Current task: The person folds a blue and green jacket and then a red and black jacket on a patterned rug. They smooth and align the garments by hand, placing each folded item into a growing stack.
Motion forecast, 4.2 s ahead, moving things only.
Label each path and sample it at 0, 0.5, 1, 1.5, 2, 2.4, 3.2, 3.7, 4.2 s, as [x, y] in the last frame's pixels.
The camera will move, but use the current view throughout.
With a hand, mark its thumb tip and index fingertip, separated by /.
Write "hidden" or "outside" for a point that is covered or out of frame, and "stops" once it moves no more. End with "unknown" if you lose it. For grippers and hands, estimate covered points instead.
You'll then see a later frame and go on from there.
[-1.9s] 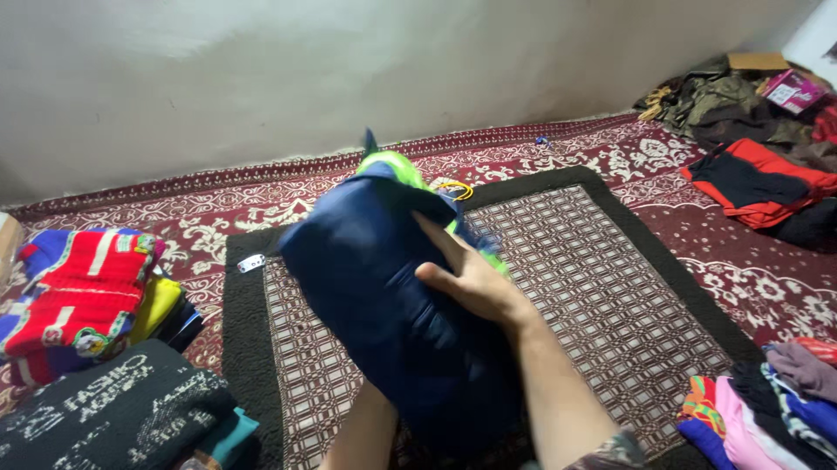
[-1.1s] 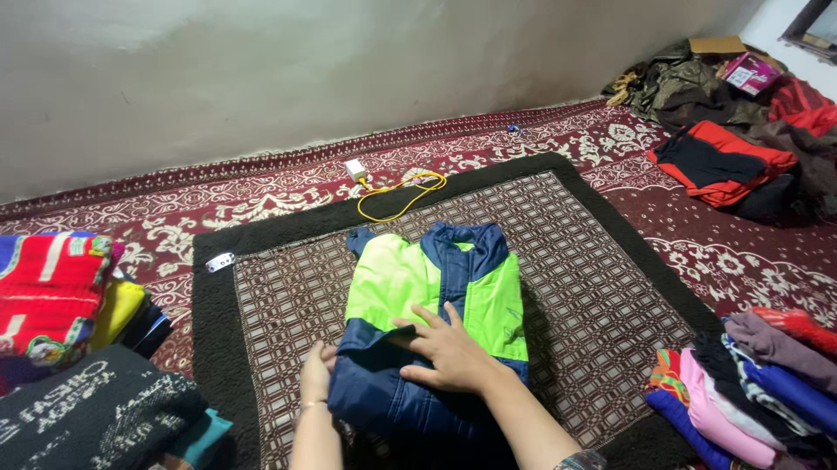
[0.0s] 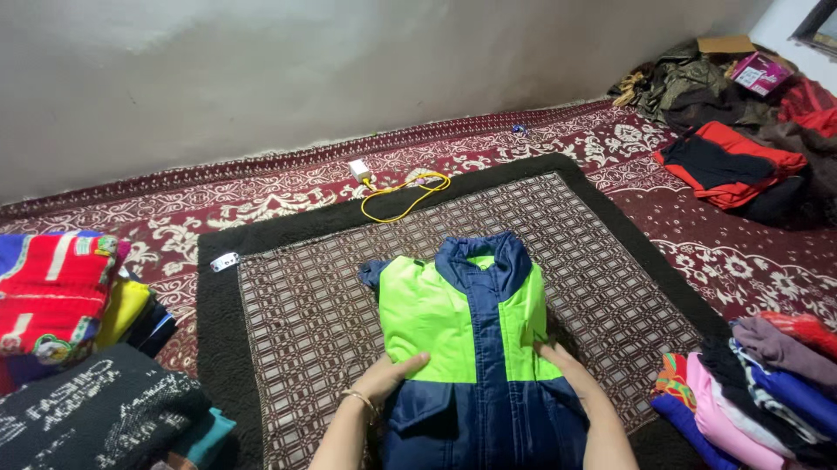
blue and neon green jacket: [477, 366] [464, 376] [472, 374] [470, 369] [459, 369] [460, 370] [470, 358] [490, 339] [329, 237]
left hand: [426, 352]/[428, 341] [378, 287]/[367, 274] [410, 288]/[416, 289] [406, 288]/[367, 265] [476, 333]/[461, 293] [391, 328]/[378, 311] [407, 325]/[416, 317] [423, 300]/[433, 301] [256, 216]/[270, 230]
right hand: [543, 343]/[547, 343] [533, 347]/[533, 345] [538, 352]/[536, 343] [544, 326]/[552, 299] [486, 336]/[497, 303] [523, 353]/[542, 327] [548, 342]/[544, 345] [568, 335]/[550, 338] [401, 222]/[391, 223]

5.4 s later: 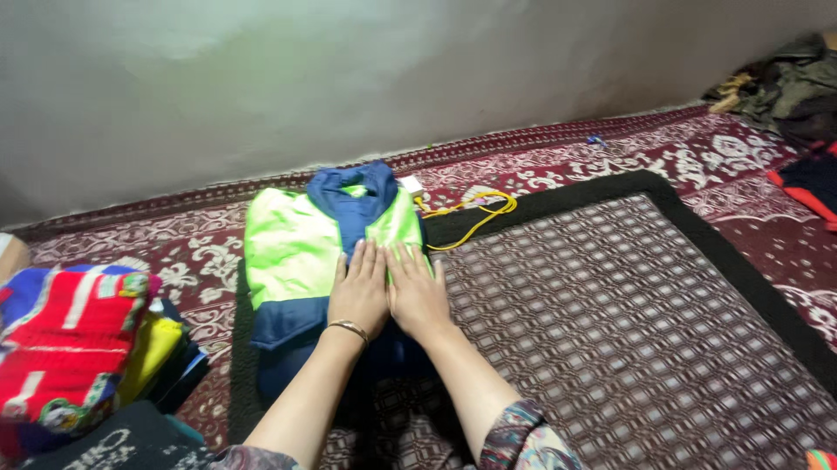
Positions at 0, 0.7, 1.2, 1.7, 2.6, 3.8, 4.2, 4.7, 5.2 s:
blue and neon green jacket: [333, 281] [301, 265] stops
red and black jacket: [811, 180] [811, 180] [811, 180] [811, 180] [811, 180] outside outside [799, 183] [803, 185]
left hand: [386, 282]/[380, 247] [670, 291]/[673, 260] [736, 311]/[741, 284] [726, 320]/[731, 294] [803, 267]/[804, 237] outside [835, 242]/[810, 217] [745, 196]/[752, 203] [760, 200]/[730, 198]
right hand: [390, 283]/[390, 249] [671, 294]/[693, 267] [736, 316]/[769, 297] [730, 325]/[755, 313] [817, 267]/outside outside outside [789, 218]/[816, 206] [789, 224]/[819, 218]

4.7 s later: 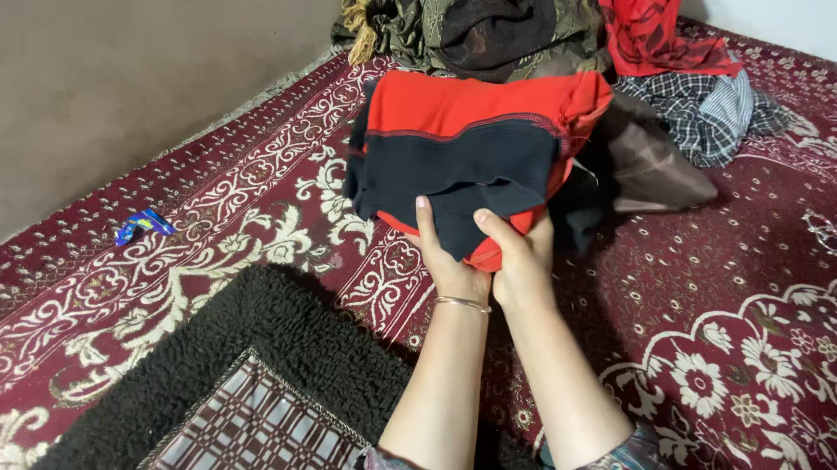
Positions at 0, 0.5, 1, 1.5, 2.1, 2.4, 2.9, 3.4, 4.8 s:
red and black jacket: [471, 157] [477, 159] [488, 181] [425, 331] [392, 330] [391, 345] outside outside hidden
black garment with white panel: [578, 209] [581, 221] hidden hidden outside stops
brown cloth: [643, 157] [643, 157] [645, 90] [614, 223] [577, 194] [561, 196] [501, 330] outside outside
left hand: [420, 197]/[444, 183] [439, 201]/[414, 190] [455, 227]/[423, 203] [393, 362]/[369, 320] [378, 350]/[319, 349] [373, 366]/[324, 349] [340, 459]/[335, 415] outside unknown
right hand: [484, 219]/[509, 177] [489, 221]/[521, 187] [493, 248]/[513, 222] [443, 392]/[471, 350] [561, 251]/[580, 227] [529, 239]/[540, 214] [538, 420]/[512, 366] outside unknown

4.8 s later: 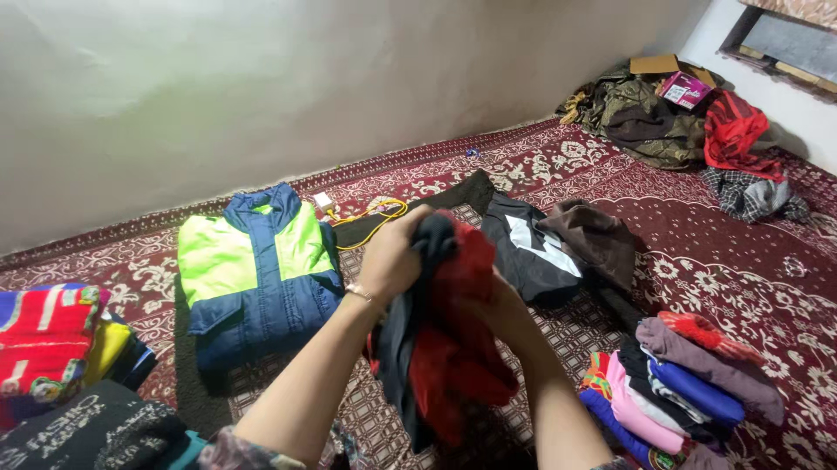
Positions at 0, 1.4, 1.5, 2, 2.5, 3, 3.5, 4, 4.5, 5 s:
red and black jacket: [442, 326] [420, 299] [404, 280] [422, 254] [383, 277] [391, 337] [455, 336] [429, 322] [421, 351] [436, 385]
left hand: [414, 244]/[428, 210] [374, 265]/[368, 281] [359, 242]/[366, 264] [399, 134]/[399, 137] [392, 248]/[383, 205] [433, 324]/[431, 320] [428, 321]/[428, 309] [429, 265]/[431, 266] [328, 258]/[317, 239] [399, 396]/[414, 384]
right hand: [457, 302]/[466, 267] [456, 275]/[450, 261] [460, 257]/[462, 238] [480, 168]/[475, 145] [446, 220]/[435, 197] [443, 330]/[447, 301] [551, 315]/[549, 303] [451, 330]/[472, 311] [514, 316]/[505, 301] [504, 324]/[499, 308]

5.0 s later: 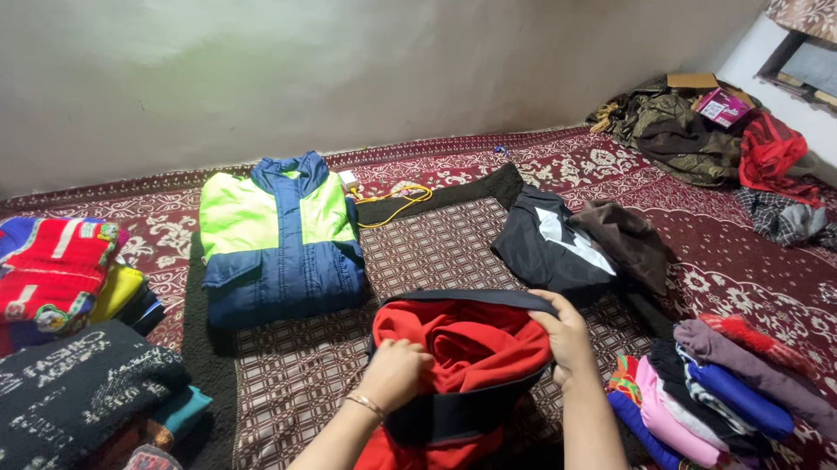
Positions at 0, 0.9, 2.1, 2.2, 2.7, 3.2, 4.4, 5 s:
red and black jacket: [455, 366] [428, 354] [436, 372] [435, 374] [432, 376] [422, 377] [429, 340] [436, 370]
left hand: [416, 371]/[432, 361] [414, 349]/[420, 339] [394, 323]/[396, 313] [432, 352]/[437, 344] [405, 315]/[405, 315] [400, 286]/[397, 285] [377, 272]/[377, 270] [472, 299]/[462, 291]
right hand: [533, 312]/[529, 295] [431, 380]/[428, 355] [505, 332]/[500, 323] [479, 353]/[475, 341] [465, 345]/[469, 334] [502, 316]/[502, 293] [547, 299]/[547, 293] [492, 305]/[482, 305]

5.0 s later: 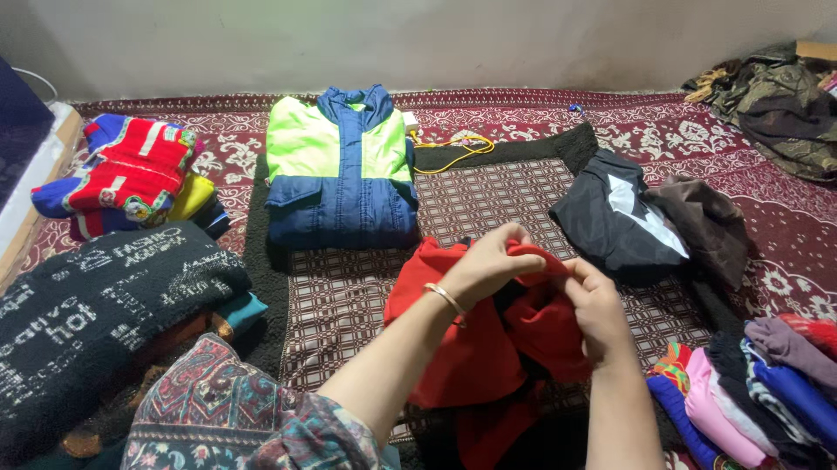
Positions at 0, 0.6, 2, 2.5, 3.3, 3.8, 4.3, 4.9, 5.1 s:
red and black jacket: [487, 326] [470, 326] [478, 330] [488, 327] [474, 333] [467, 338] [475, 337] [479, 341] [476, 344]
left hand: [540, 263]/[528, 254] [486, 255]/[484, 266] [489, 229]/[498, 243] [473, 220]/[486, 227] [446, 268]/[459, 262] [463, 256]/[462, 266] [463, 258]/[461, 263] [465, 268]/[461, 265] [481, 304]/[499, 285]
right hand: [557, 274]/[546, 272] [514, 291]/[525, 310] [522, 285]/[522, 277] [546, 279]/[555, 267] [501, 329]/[508, 323] [500, 333]/[509, 322] [516, 296]/[522, 291] [525, 286]/[530, 284] [511, 288]/[515, 288]

